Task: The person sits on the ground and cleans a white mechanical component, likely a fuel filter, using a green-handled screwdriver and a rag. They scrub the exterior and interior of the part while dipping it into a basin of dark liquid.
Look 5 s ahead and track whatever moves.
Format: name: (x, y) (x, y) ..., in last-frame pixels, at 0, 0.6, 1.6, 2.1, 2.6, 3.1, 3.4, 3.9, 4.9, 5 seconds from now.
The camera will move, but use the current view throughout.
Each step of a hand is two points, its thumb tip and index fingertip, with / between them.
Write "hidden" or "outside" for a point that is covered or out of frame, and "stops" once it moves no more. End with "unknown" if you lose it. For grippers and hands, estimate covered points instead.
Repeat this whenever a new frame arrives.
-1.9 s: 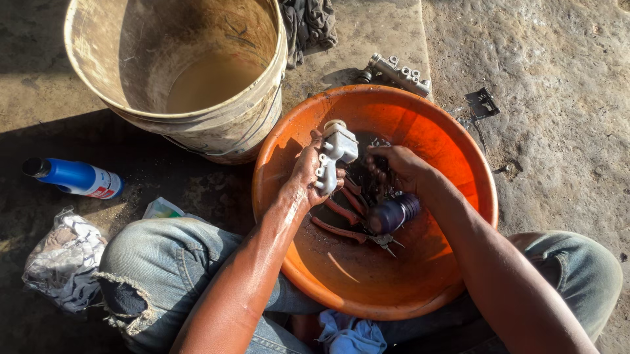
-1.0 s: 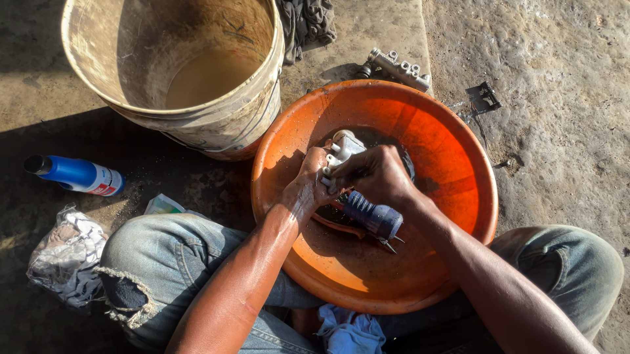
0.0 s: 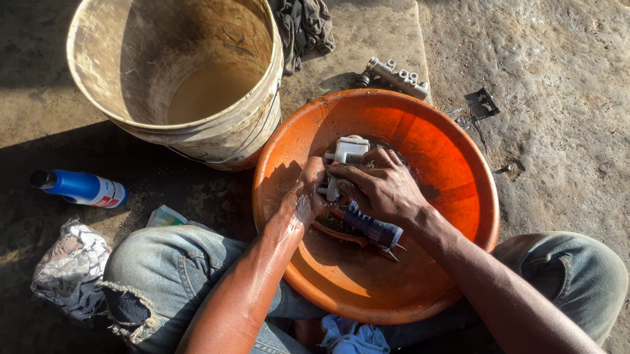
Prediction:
white plastic reservoir component: (345, 157) (338, 180) (335, 152) (342, 157) (340, 157) (341, 162) (346, 170) (333, 184) stops
left hand: (321, 151)/(345, 159) (345, 145)/(365, 159) (317, 150)/(343, 153) (326, 146)/(353, 156) (324, 158)/(346, 162) (330, 135)/(355, 157) (345, 145)/(353, 157) (330, 155)/(345, 166) (337, 150)/(349, 156) (337, 151)/(348, 169)
right hand: (343, 188)/(333, 168) (353, 174)/(347, 154) (336, 184)/(343, 147) (342, 184)/(336, 166) (358, 194)/(331, 171) (361, 183)/(344, 171) (383, 156)/(387, 162) (354, 185)/(343, 163) (351, 189)/(348, 147) (353, 187)/(349, 160)

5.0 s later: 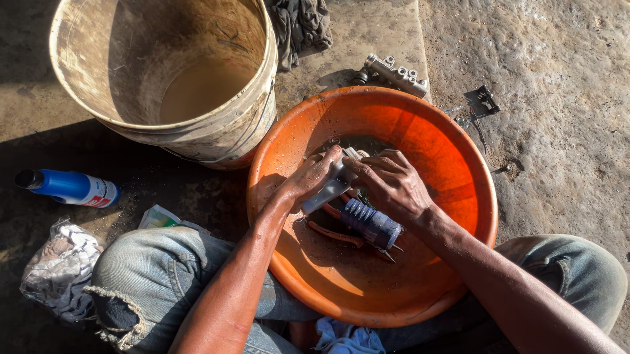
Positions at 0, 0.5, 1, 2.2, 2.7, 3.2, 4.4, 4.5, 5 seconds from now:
white plastic reservoir component: (335, 179) (333, 166) (337, 182) (339, 154) (340, 154) (351, 166) (344, 167) stops
green-handled screwdriver: hidden hidden hidden hidden hidden (403, 124) (379, 151) (386, 139) (379, 153)
left hand: (336, 147)/(347, 164) (321, 145)/(336, 160) (335, 147)/(351, 165) (340, 174)/(337, 142) (349, 177)/(342, 140) (363, 192)/(354, 163) (356, 190)/(349, 156) (358, 191)/(353, 159) (357, 188)/(348, 150)
right hand: (351, 184)/(347, 156) (369, 160)/(369, 167) (360, 185)/(354, 138) (378, 192)/(373, 182) (392, 180)/(392, 163) (398, 125)/(392, 120) (363, 159)/(371, 148) (367, 147)/(376, 138) (364, 163)/(374, 152)

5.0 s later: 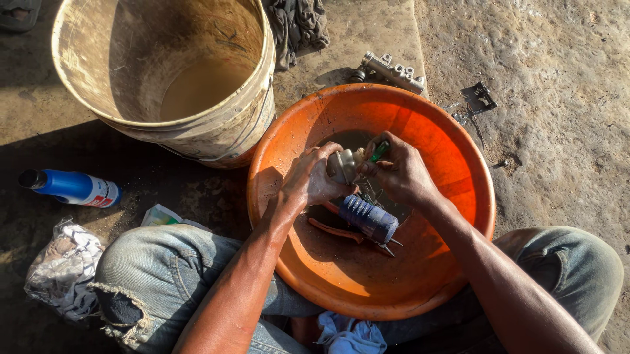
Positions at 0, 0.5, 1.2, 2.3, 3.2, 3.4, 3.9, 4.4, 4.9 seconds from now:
white plastic reservoir component: (343, 167) (341, 157) (342, 148) (337, 152) (330, 149) (337, 159) (333, 158) (339, 163) (339, 168)
green-handled screwdriver: (377, 153) (379, 146) (399, 141) (367, 160) (393, 142) (392, 135) (395, 135) (373, 166) (393, 136)
left hand: (356, 189)/(346, 151) (360, 189)/(344, 138) (360, 176)/(345, 141) (335, 162)/(341, 144) (344, 157)/(343, 134) (342, 148)/(343, 136) (337, 151)/(332, 134) (328, 141)/(352, 142) (350, 156)/(354, 149)
right hand: (362, 164)/(371, 152) (367, 158)/(371, 145) (384, 147)/(395, 138) (366, 161)/(357, 150) (381, 145)/(384, 148) (376, 142)/(381, 134) (378, 135)/(386, 133) (382, 185)/(378, 171) (371, 144)/(376, 141)

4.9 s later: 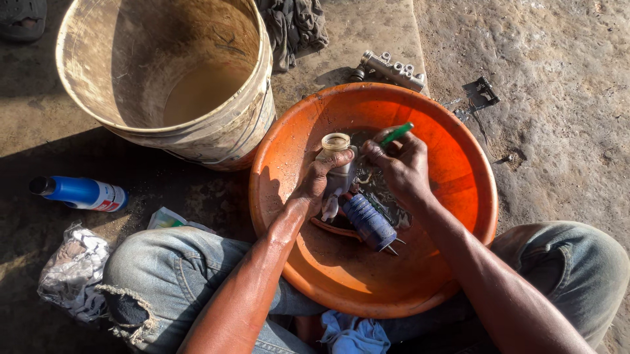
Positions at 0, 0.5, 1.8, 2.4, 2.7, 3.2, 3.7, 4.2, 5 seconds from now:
white plastic reservoir component: (338, 169) (337, 164) (332, 154) (332, 161) (329, 157) (334, 158) (344, 153) (358, 173) (353, 181)
green-handled screwdriver: (391, 137) (393, 141) (381, 159) (373, 159) (378, 148) (388, 151) (404, 143) (393, 152) (382, 170)
left hand: (348, 157)/(352, 150) (353, 156)/(355, 149) (353, 145)/(350, 149) (346, 138)/(321, 138) (349, 139)/(326, 144) (355, 143)/(331, 139) (364, 172)/(334, 130) (367, 199)/(358, 156) (363, 209)/(364, 164)
right hand: (369, 145)/(374, 142) (368, 149)/(375, 146) (354, 167)/(361, 165) (364, 181)/(370, 174) (353, 162)/(358, 155) (362, 160)/(364, 156) (377, 162)/(382, 153) (374, 165)/(374, 158) (363, 182)/(363, 176)

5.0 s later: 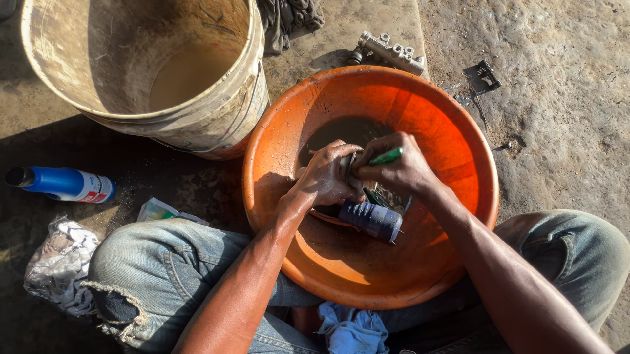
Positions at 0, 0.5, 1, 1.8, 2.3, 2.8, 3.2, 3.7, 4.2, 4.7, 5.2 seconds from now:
white plastic reservoir component: (351, 171) (354, 172) (353, 171) (358, 181) (359, 183) (356, 181) (355, 181) (355, 181) (354, 180) (349, 182) (341, 179)
green-handled screwdriver: (381, 159) (380, 167) (366, 145) (371, 144) (372, 144) (371, 143) (368, 141) (367, 140) (364, 138) (371, 142) (395, 114)
left hand: (361, 200)/(363, 154) (361, 208)/(364, 162) (359, 197)/(350, 142) (357, 204)/(360, 148) (358, 208)/(357, 165) (360, 207)/(353, 163) (360, 207)/(357, 164) (363, 209)/(354, 159) (366, 211)/(354, 163) (350, 205)/(350, 141) (340, 201)/(363, 148)
right hand: (362, 172)/(361, 166) (366, 182)/(361, 173) (370, 151)/(375, 163) (354, 164)/(353, 150) (353, 164)/(360, 153) (351, 161)/(358, 153) (349, 160)/(357, 155) (351, 160)/(357, 154) (349, 159)/(356, 156) (367, 155)/(366, 157) (376, 123)/(375, 122)

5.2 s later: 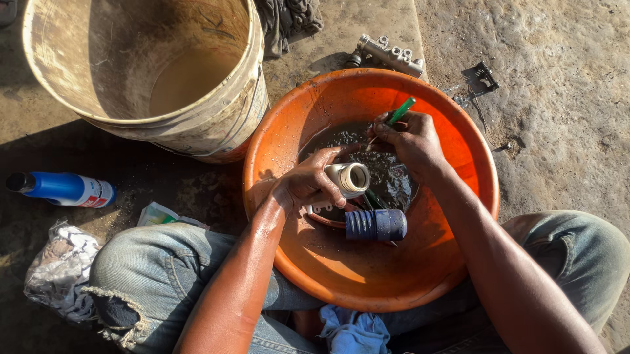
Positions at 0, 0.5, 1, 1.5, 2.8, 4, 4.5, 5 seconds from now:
white plastic reservoir component: (343, 180) (351, 176) (356, 175) (354, 174) (353, 172) (347, 168) (333, 133) (327, 135)
green-handled screwdriver: (397, 115) (383, 146) (391, 137) (369, 138) (397, 117) (390, 134) (386, 140) (384, 142)
left hand: (341, 201)/(364, 149) (355, 204)/(350, 140) (356, 206)/(353, 136) (351, 202)/(358, 138) (363, 196)/(351, 150) (341, 186)/(336, 132) (356, 144)/(329, 112) (339, 132)/(330, 125)
right hand: (378, 124)/(376, 123) (381, 162)/(384, 156) (370, 155)/(366, 149) (368, 153)/(376, 163) (380, 146)/(380, 142) (369, 150)/(372, 145) (358, 155)/(362, 149) (350, 162)/(352, 157)

